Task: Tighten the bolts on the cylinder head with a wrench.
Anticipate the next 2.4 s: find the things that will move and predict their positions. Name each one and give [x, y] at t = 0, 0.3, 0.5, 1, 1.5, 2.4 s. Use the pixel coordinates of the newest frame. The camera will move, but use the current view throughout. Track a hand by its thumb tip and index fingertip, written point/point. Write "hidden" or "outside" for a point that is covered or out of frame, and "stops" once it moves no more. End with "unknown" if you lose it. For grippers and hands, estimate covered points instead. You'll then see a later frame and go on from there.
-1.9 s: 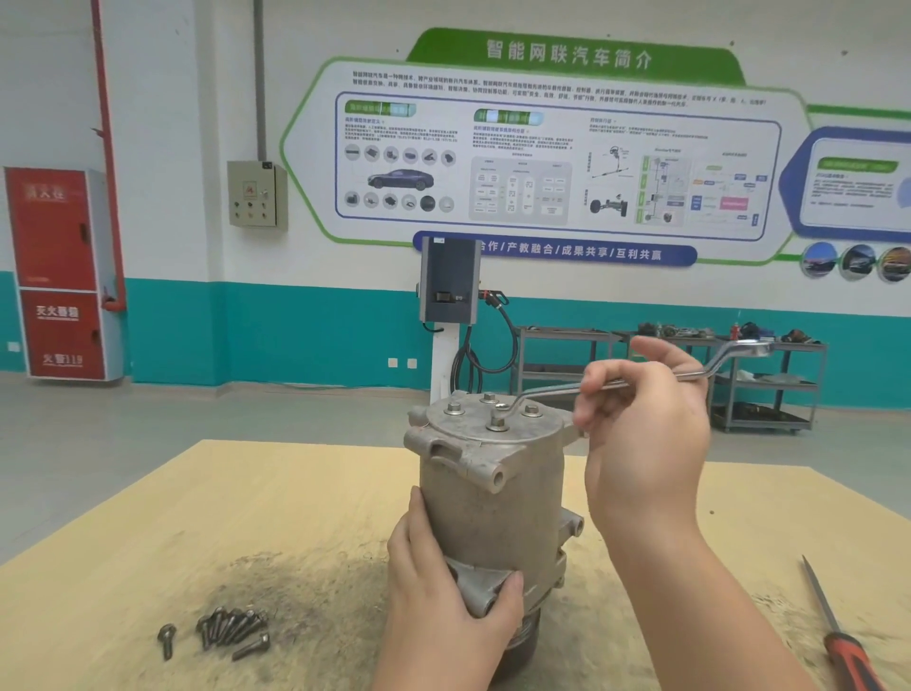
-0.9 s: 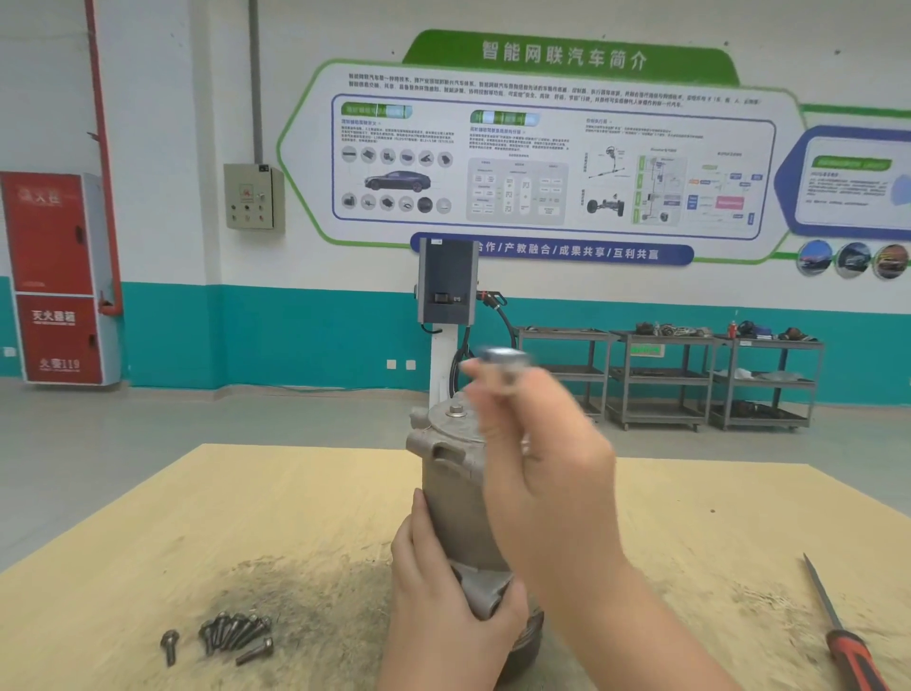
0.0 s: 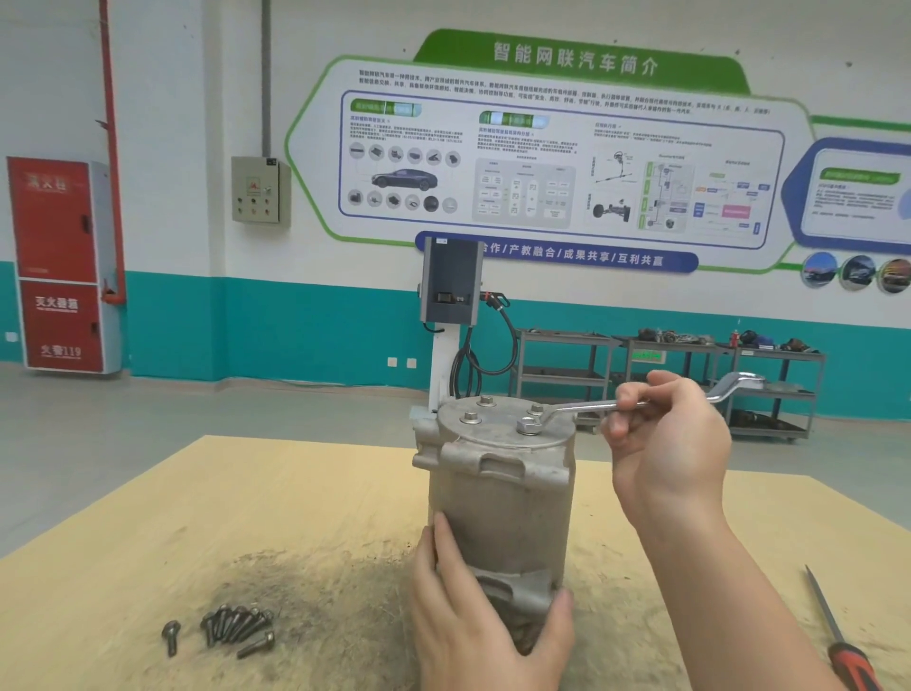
gray metal compressor with pulley: [501, 520] [502, 524] [501, 523] [493, 530] [491, 540] [502, 532]
silver offset ring wrench: [641, 405] [643, 415] [644, 422] [467, 443] [404, 468] outside
left hand: [579, 606]/[465, 526] [536, 540]/[458, 532] [510, 546]/[422, 482] [521, 581]/[467, 502] [496, 574]/[466, 519] [612, 425]/[553, 388]
right hand: [647, 400]/[646, 377] [662, 393]/[644, 369] [679, 394]/[655, 371] [471, 412]/[458, 424] [387, 388]/[448, 413] outside/[729, 680]

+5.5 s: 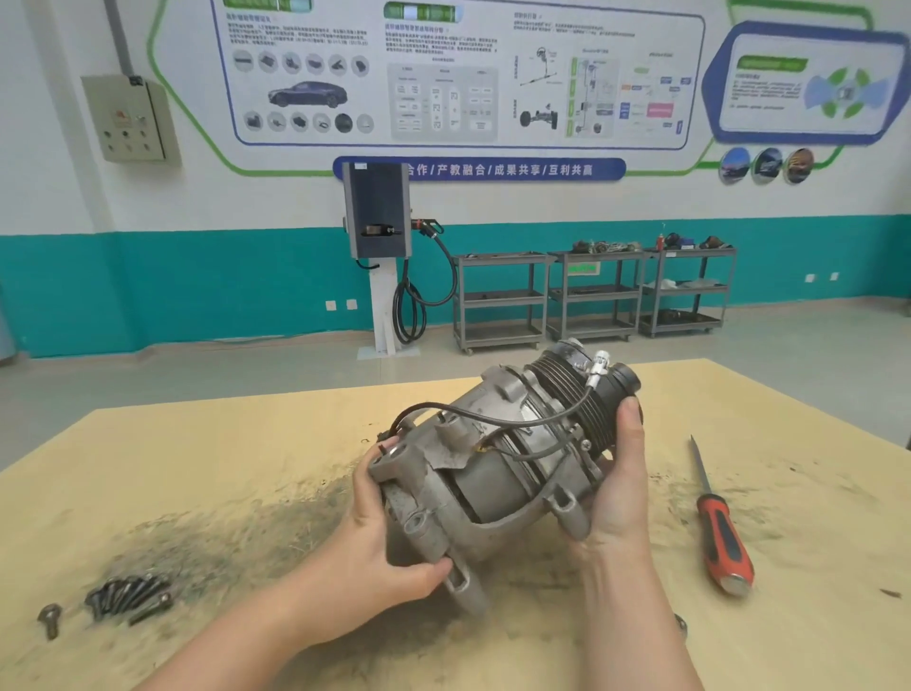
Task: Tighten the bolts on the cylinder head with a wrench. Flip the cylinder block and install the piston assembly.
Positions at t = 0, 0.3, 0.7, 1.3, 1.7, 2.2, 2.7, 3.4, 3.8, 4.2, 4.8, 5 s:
gray metal compressor with pulley: [501, 459] [457, 473] [376, 481] [377, 473] [401, 456] [417, 445] [414, 445] [395, 463] [390, 461] stops
left hand: [458, 566]/[383, 428] [417, 619]/[338, 460] [261, 483]/[262, 418] [406, 495]/[247, 416] [397, 482]/[314, 392] [403, 471]/[328, 394] [430, 453]/[360, 385] [408, 459]/[352, 404] [390, 460]/[347, 396] [341, 470]/[301, 390] [328, 455]/[328, 470] [331, 446]/[338, 459]
right hand: [616, 400]/[579, 409] [549, 393]/[546, 393] [372, 403]/[429, 365] [377, 458]/[461, 359] [406, 439]/[484, 370] [490, 394]/[491, 400] [438, 397]/[508, 380] [450, 410]/[448, 389] [436, 421]/[440, 392] [434, 418]/[440, 390] [340, 474]/[453, 409] [344, 474]/[449, 414]

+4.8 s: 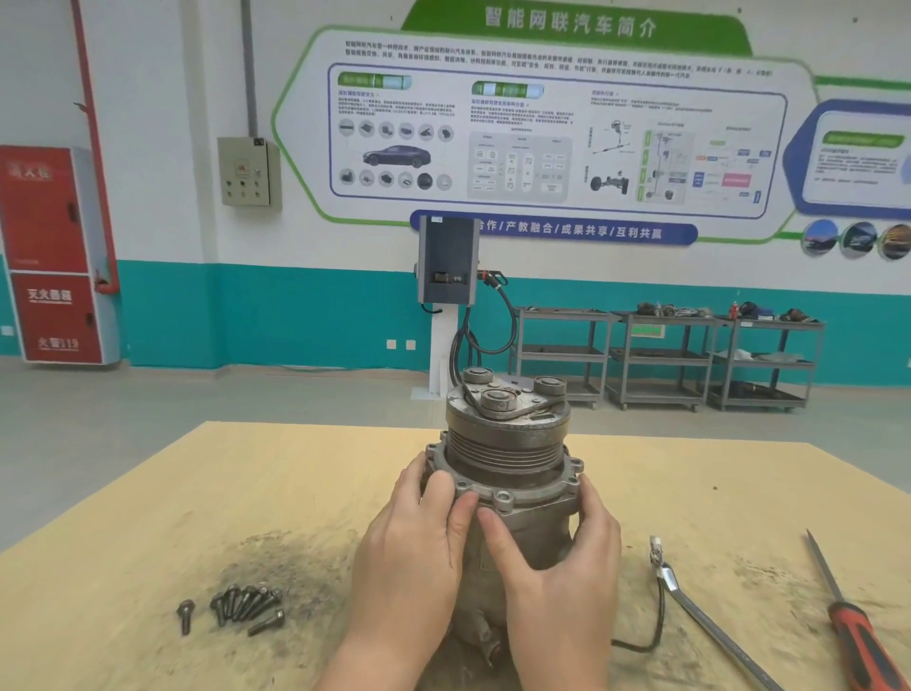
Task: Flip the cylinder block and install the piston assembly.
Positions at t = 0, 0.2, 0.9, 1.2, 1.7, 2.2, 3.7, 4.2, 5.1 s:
dark steel bolt: hidden hidden hidden hidden hidden hidden [546, 449] [507, 476] [585, 469]
left hand: [474, 497]/[453, 511] [473, 489]/[460, 501] [471, 507]/[411, 432] [479, 499]/[421, 430] [474, 492]/[461, 445] [282, 584]/[305, 586] [292, 512]/[300, 504] [277, 585]/[274, 573] [455, 463]/[460, 455]
right hand: [480, 517]/[573, 466] [475, 517]/[568, 470] [476, 500]/[565, 464] [481, 496]/[559, 466] [484, 496]/[554, 462] [619, 530]/[639, 549] [525, 463]/[538, 438] [486, 493]/[490, 490] [505, 512]/[499, 472]

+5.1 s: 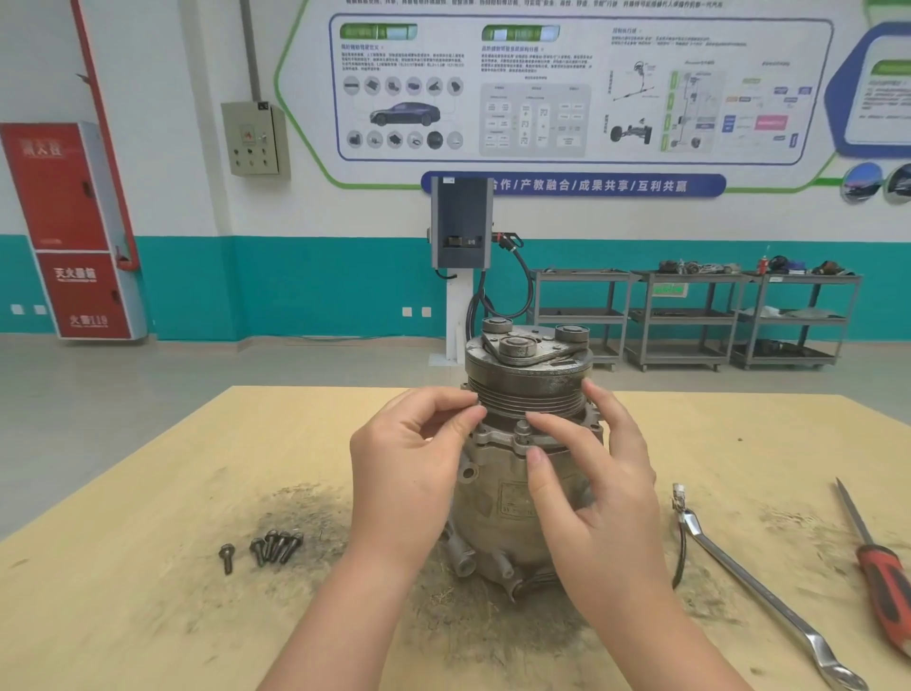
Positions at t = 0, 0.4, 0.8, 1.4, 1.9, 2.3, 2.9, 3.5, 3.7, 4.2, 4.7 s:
dark steel bolt: [477, 415] [581, 422] stops
dark steel bolt: hidden hidden hidden hidden hidden hidden hidden [366, 455] [526, 461] [549, 406] [495, 408]
left hand: [477, 410]/[482, 401] [465, 400]/[478, 391] [438, 397]/[481, 404] [278, 508]/[289, 506] [250, 537]/[258, 543] [273, 535]/[289, 535] [296, 537]/[270, 544] [355, 436]/[360, 439] [522, 454]/[529, 444] [364, 414]/[385, 408] [297, 539]/[320, 535]
right hand: [529, 455]/[521, 416] [505, 459]/[595, 388] [498, 473]/[590, 380] [581, 475]/[636, 396] [585, 471]/[638, 396] [585, 467]/[640, 395] [589, 469]/[643, 393] [611, 437]/[663, 386] [544, 471]/[561, 417] [549, 419]/[542, 381] [487, 408]/[489, 393]

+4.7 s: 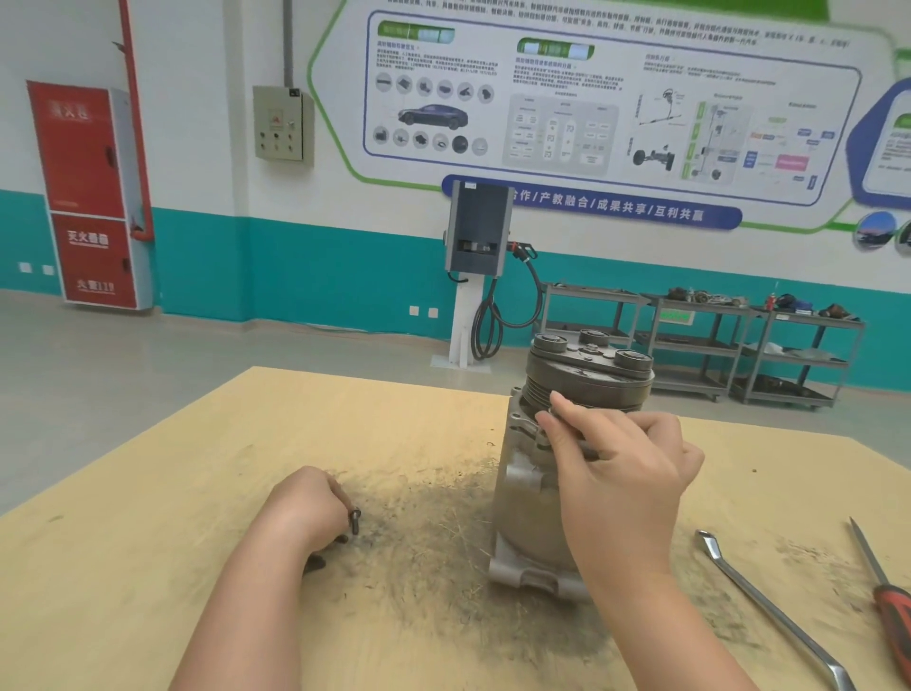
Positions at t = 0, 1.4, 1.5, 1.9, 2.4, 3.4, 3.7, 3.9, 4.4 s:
gray metal compressor with pulley: [562, 467] [565, 467] [564, 466] [564, 466] [563, 467] [533, 466] [538, 460] stops
dark steel bolt: [551, 415] [637, 428] stops
dark steel bolt: hidden [534, 394] [537, 394] [534, 394] [561, 407] [616, 433] stops
dark steel bolt: [354, 521] [354, 521] [354, 521] [354, 521] [354, 521] [427, 465] [452, 445] [469, 432] [541, 418]
left hand: [330, 522]/[355, 521] [513, 393]/[538, 382] [514, 393]/[538, 382] [514, 398]/[537, 389] [515, 350]/[556, 367] [359, 496]/[377, 485] [352, 503]/[372, 499] [463, 417]/[475, 411] [533, 409]/[545, 404]
right hand: [544, 414]/[545, 399] [555, 456]/[651, 396] [558, 457]/[663, 400] [546, 465]/[661, 423] [561, 470]/[653, 436] [618, 447]/[614, 417] [639, 439]/[617, 420] [640, 437]/[621, 423] [648, 438]/[617, 420]

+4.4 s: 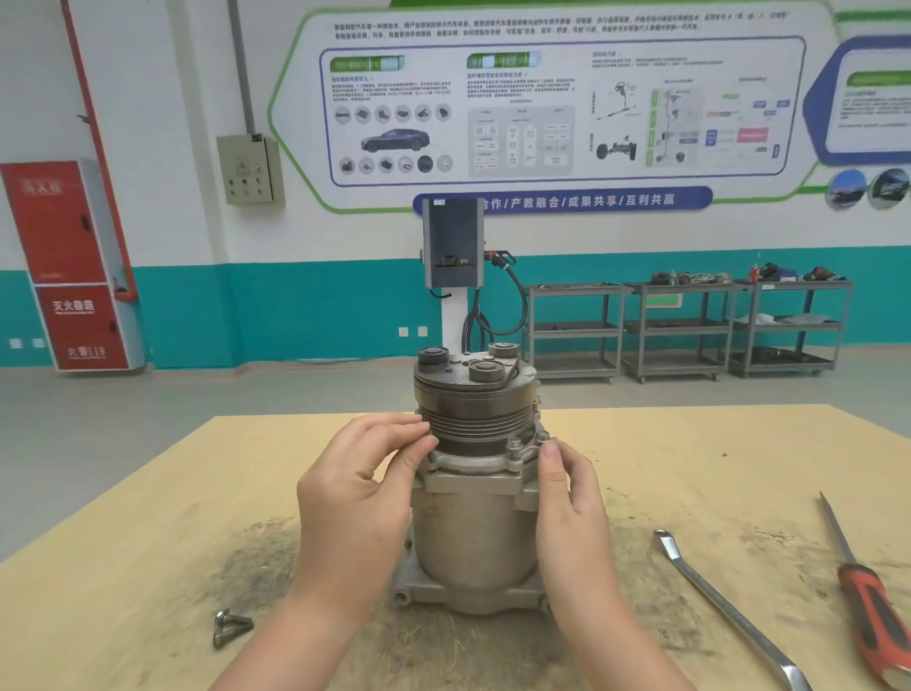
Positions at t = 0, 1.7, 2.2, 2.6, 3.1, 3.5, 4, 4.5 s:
dark steel bolt: [233, 620] hidden hidden [383, 437] [415, 426] [414, 422] [415, 437] [418, 433]
dark steel bolt: [231, 634] [231, 634] [320, 597] [335, 616] [335, 616] [335, 616] [335, 616] hidden
left hand: [429, 437]/[435, 431] [241, 578]/[241, 591] [309, 574]/[331, 573] [370, 430]/[379, 429] [403, 429]/[412, 423] [398, 422]/[409, 416] [398, 431]/[414, 432] [374, 609]/[373, 599]

